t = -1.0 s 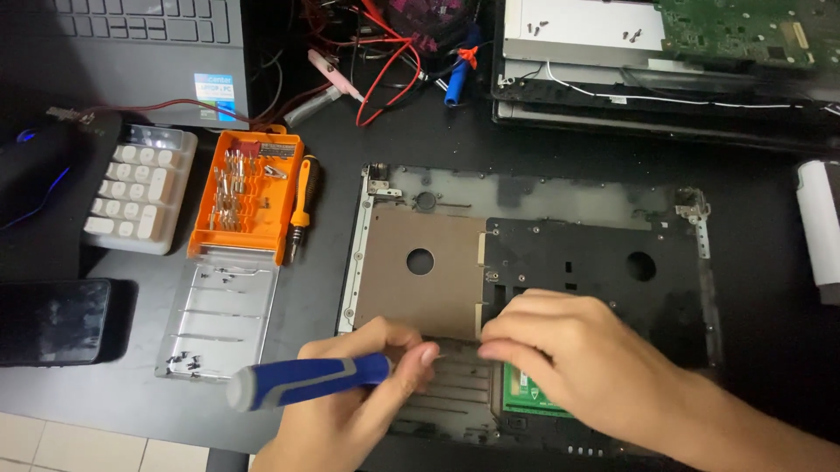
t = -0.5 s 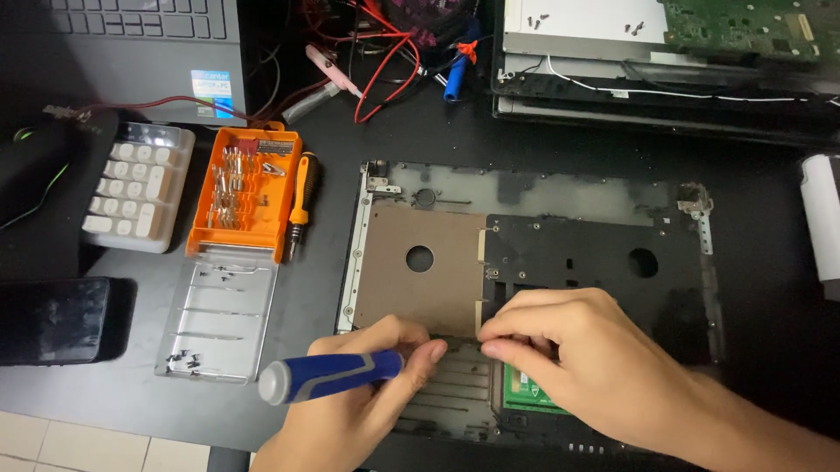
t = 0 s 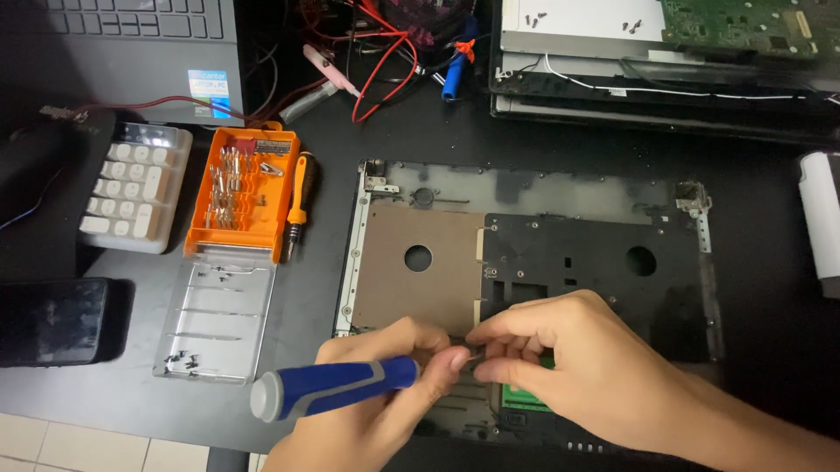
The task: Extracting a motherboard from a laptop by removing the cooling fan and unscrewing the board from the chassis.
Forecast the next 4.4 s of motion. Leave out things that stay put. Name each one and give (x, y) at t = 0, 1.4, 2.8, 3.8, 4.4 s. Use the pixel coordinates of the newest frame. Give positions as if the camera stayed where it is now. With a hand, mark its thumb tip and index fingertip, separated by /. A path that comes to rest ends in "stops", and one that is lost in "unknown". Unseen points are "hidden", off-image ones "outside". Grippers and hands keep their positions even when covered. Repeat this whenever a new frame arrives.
blue and gray screwdriver: (344, 383) (346, 397) (322, 421) (314, 444) (321, 442)
left hand: (460, 357)/(449, 374) (465, 365)/(455, 385) (437, 367)/(431, 390) (379, 382)/(375, 389) (377, 386)/(375, 390)
right hand: (475, 376)/(456, 357) (480, 376)/(476, 382) (493, 356)/(477, 363) (190, 294)/(197, 303) (254, 271)/(230, 303)

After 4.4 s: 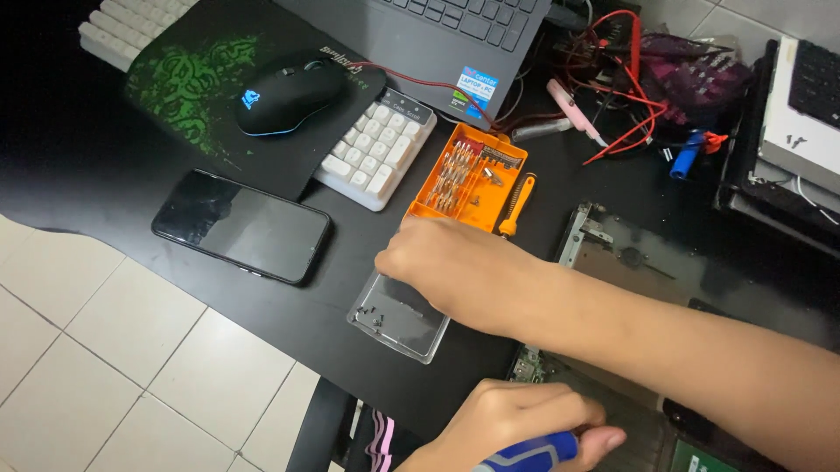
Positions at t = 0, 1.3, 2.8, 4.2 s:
blue and gray screwdriver: (528, 456) (520, 452) (680, 273) (736, 288)
left hand: (618, 429)/(597, 429) (612, 427)/(592, 429) (753, 301)/(737, 312) (817, 320)/(794, 324)
right hand: (455, 262)/(435, 284) (542, 241)/(519, 194) (780, 440)/(818, 371) (821, 422)/(808, 377)

